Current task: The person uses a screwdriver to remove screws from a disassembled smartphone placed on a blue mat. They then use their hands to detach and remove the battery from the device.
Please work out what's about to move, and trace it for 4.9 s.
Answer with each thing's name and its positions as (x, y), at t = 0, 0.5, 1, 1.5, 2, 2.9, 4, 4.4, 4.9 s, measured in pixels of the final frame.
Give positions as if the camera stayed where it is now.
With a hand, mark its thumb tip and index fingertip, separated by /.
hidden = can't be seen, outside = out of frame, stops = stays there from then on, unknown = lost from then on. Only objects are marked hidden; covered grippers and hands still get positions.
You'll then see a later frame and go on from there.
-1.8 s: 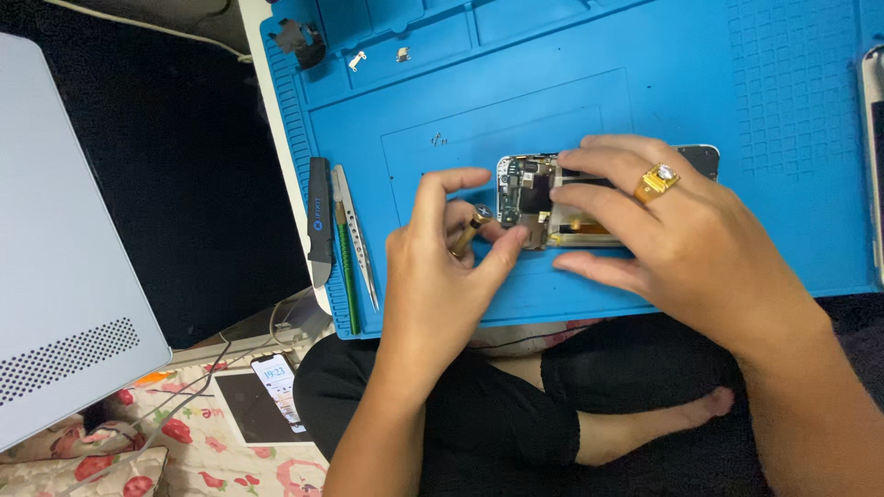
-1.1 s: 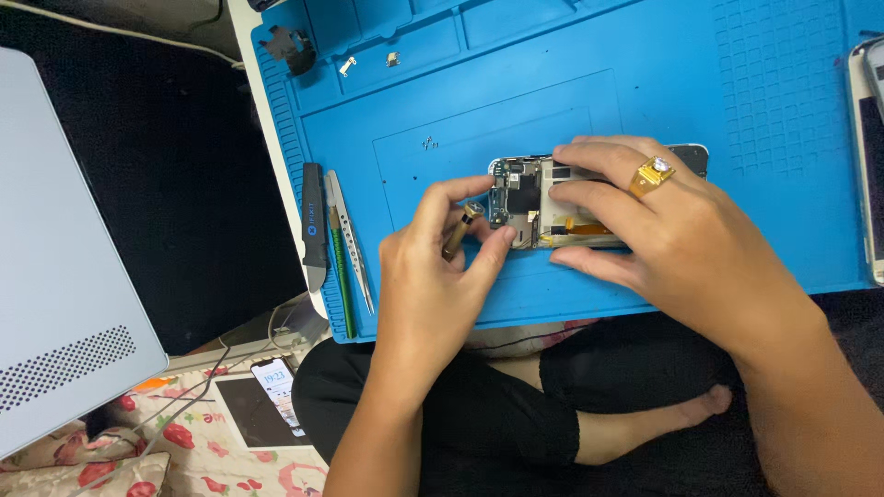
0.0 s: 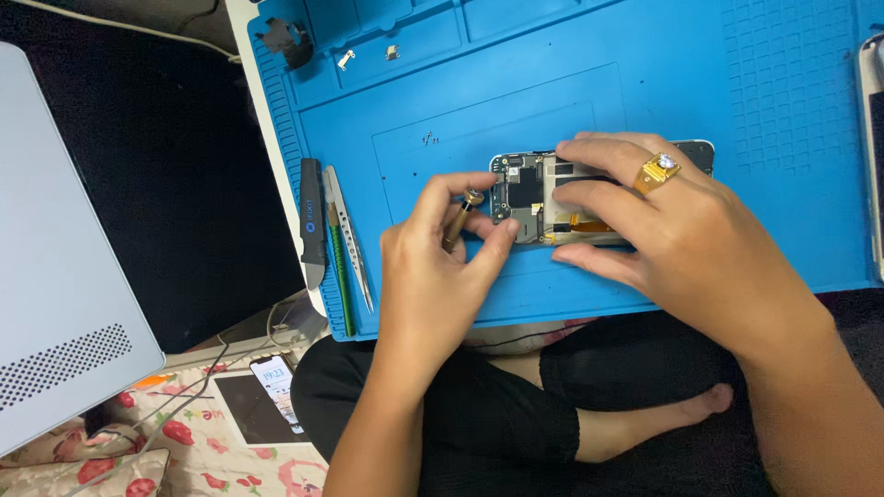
gold precision screwdriver: (459, 221) (462, 222) (460, 219) (436, 208) (367, 183) (422, 157) (488, 211) (466, 228) (496, 245)
left hand: (513, 230)/(496, 190) (512, 231)/(496, 191) (515, 233)/(473, 191) (463, 196)/(482, 187) (354, 170)/(416, 184) (413, 131)/(437, 154) (506, 219)/(514, 190) (500, 235)/(488, 226) (515, 263)/(512, 227)
right hand: (559, 258)/(569, 207) (561, 256)/(563, 205) (560, 246)/(542, 199) (555, 247)/(542, 199) (551, 256)/(543, 202) (503, 240)/(497, 222) (543, 252)/(529, 216) (556, 261)/(550, 194) (562, 264)/(545, 197)

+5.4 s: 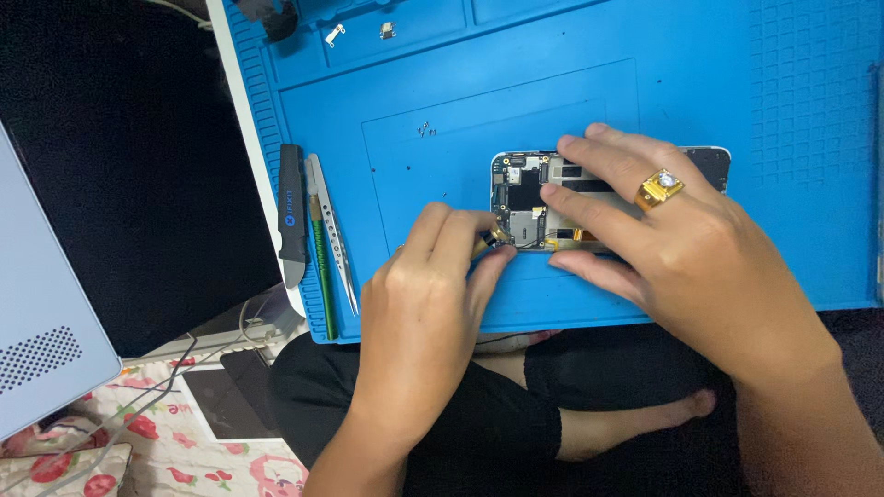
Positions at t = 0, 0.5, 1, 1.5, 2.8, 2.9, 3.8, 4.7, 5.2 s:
gold precision screwdriver: (486, 242) (435, 235) (494, 236) (518, 250) (510, 276) (515, 281) (405, 232) (528, 214) (458, 215)
opened smartphone frame: (610, 199) (613, 198) (619, 201) (620, 202) (628, 212) (630, 214) (642, 210) (634, 210) (635, 218)
phone logic board: (521, 200) (522, 200) (528, 209) (529, 207) (538, 221) (539, 222) (546, 219) (544, 223) (542, 225)
left hand: (510, 256)/(491, 239) (455, 226)/(471, 229) (504, 250)/(507, 230) (498, 250)/(507, 247) (511, 263)/(523, 247) (515, 274)/(523, 247) (465, 203)/(486, 197) (527, 227)/(524, 192) (480, 219)/(514, 184)
right hand: (562, 264)/(555, 200) (572, 265)/(560, 199) (581, 272)/(567, 210) (580, 272)/(565, 210) (584, 274)/(576, 229) (583, 274)/(576, 230) (563, 274)/(563, 239) (560, 274)/(563, 243) (569, 277)/(561, 245)

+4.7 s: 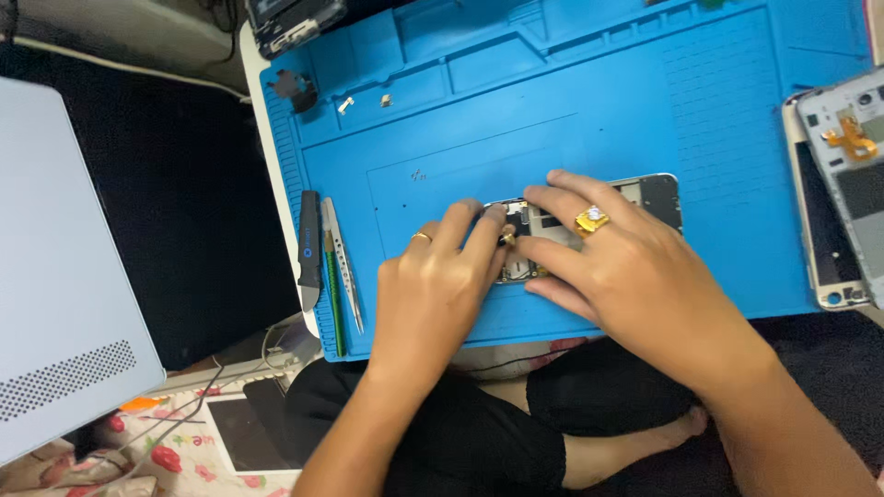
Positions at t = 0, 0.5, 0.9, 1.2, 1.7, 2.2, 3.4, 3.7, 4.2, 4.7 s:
gold precision screwdriver: (501, 237) (438, 238) (478, 267) (490, 274) (448, 263) (400, 251) (258, 280) (293, 207) (355, 196) (360, 206)
left hand: (501, 249)/(497, 220) (456, 241)/(481, 212) (475, 278)/(492, 248) (473, 276)/(488, 247) (491, 277)/(490, 263) (376, 249)/(405, 210) (274, 267)/(338, 251) (308, 206)/(311, 191) (385, 194)/(373, 185) (397, 205)/(379, 188)
right hand: (530, 287)/(530, 260) (539, 289)/(529, 261) (529, 280)/(517, 250) (528, 278)/(515, 252) (526, 285)/(519, 246) (500, 287)/(493, 231) (519, 286)/(513, 241) (518, 284)/(514, 236) (516, 284)/(525, 232) (578, 211)/(568, 207)

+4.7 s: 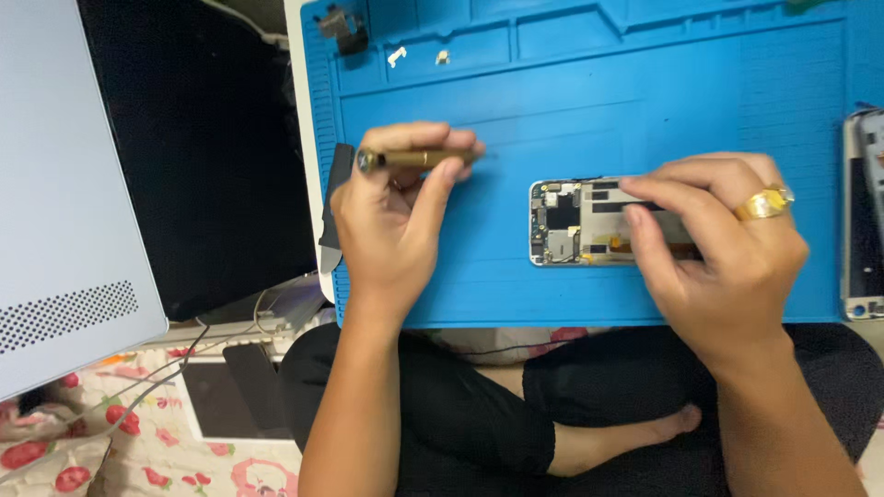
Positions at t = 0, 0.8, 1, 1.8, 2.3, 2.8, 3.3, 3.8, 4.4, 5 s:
gold precision screwdriver: (418, 159) (258, 179) (192, 190) (402, 158) (427, 164) (423, 167) (389, 167) (396, 168) (437, 148) (377, 152)
yellow-edged phone battery: outside outside outside outside outside outside outside (692, 95) (685, 98) (684, 102)
left hand: (458, 163)/(444, 141) (274, 167)/(264, 169) (200, 178)/(198, 178) (430, 171)/(423, 155) (462, 175)/(452, 160) (454, 173)/(448, 160) (417, 178)/(413, 163) (425, 180)/(424, 167) (455, 168)/(457, 162) (400, 159)/(397, 154)
right hand: (639, 195)/(630, 190) (710, 170)/(687, 173) (690, 176)/(678, 187) (641, 200)/(641, 217) (652, 204)/(641, 211) (743, 73)/outside outside (647, 140)/(758, 50) (686, 75)/(693, 65) (690, 64)/(695, 58)

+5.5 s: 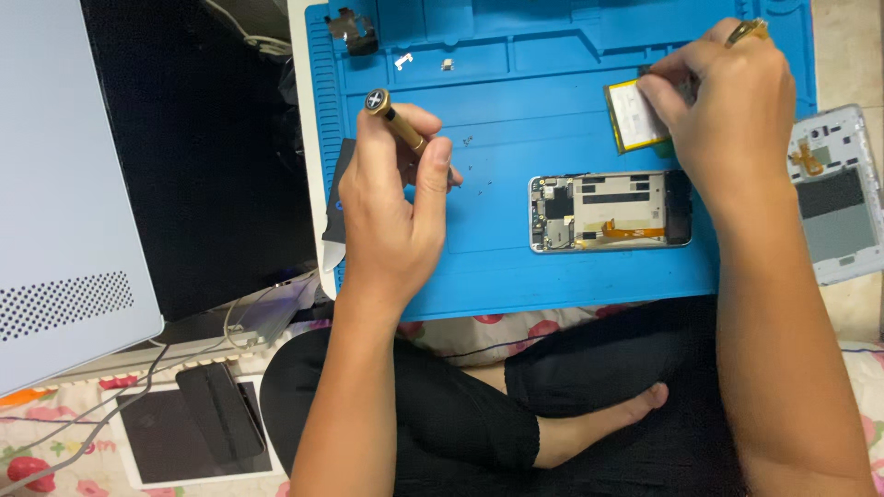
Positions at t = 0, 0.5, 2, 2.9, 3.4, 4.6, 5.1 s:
gold precision screwdriver: (407, 134) (409, 134) (484, 203) (533, 247) (532, 248) (535, 246) (543, 253)
opened smartphone frame: (610, 211) (610, 211) (610, 211) (610, 211) (622, 204) stops
phone logic board: (554, 214) (554, 214) (554, 214) (554, 214) (564, 207) (574, 203) (575, 205)
small black camera module: (645, 72) (645, 68) (653, 114) hidden hidden hidden hidden
left hand: (437, 146)/(433, 138) (426, 149)/(439, 142) (511, 202)/(519, 194) (545, 246)/(547, 236) (546, 242)/(546, 238) (551, 251)/(543, 229) (549, 257)/(538, 235)
right hand: (650, 84)/(662, 77) (655, 72)/(668, 77) (649, 106)/(636, 120) (567, 250)/(578, 209) (583, 226)/(570, 222) (582, 220)/(577, 220) (576, 224)/(580, 220)

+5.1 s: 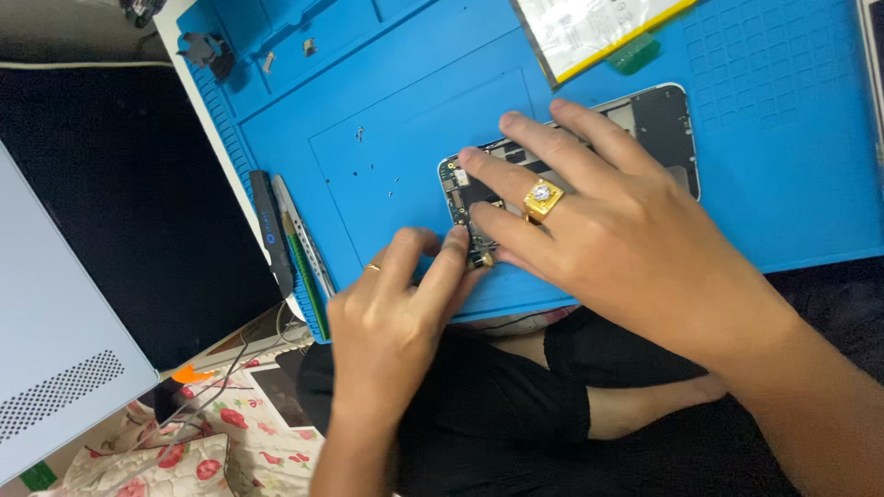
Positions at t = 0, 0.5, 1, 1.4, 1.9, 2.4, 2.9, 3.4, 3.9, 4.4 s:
gold precision screwdriver: (470, 261) (450, 271) (451, 267) (453, 271) (454, 272) (475, 267) (255, 261) (324, 253) (495, 247) (376, 242)
yellow-edged phone battery: (597, 25) (597, 25) (597, 25) (597, 25) (597, 25) (597, 25) (597, 25) (603, 3) (705, 1) (584, 4)
opened smartphone frame: (569, 170) (564, 173) (570, 169) (569, 171) (571, 170) (573, 175) (564, 184) (543, 205) stops
phone logic board: (478, 202) (468, 205) (469, 201) (468, 201) (470, 199) (469, 209) (455, 226) (423, 252) stops
left hand: (480, 263)/(459, 239) (453, 269)/(453, 241) (452, 267)/(458, 234) (456, 273)/(457, 240) (460, 268)/(459, 235) (447, 262)/(454, 250) (279, 247)/(304, 212) (322, 244)/(335, 228) (517, 259)/(509, 221) (399, 241)/(392, 220)
right hand: (496, 220)/(498, 216) (488, 232)/(488, 219) (485, 231)/(490, 215) (485, 227)/(490, 215) (485, 234)/(491, 217) (496, 232)/(490, 218) (495, 252)/(475, 233) (574, 54)/outside outside outside

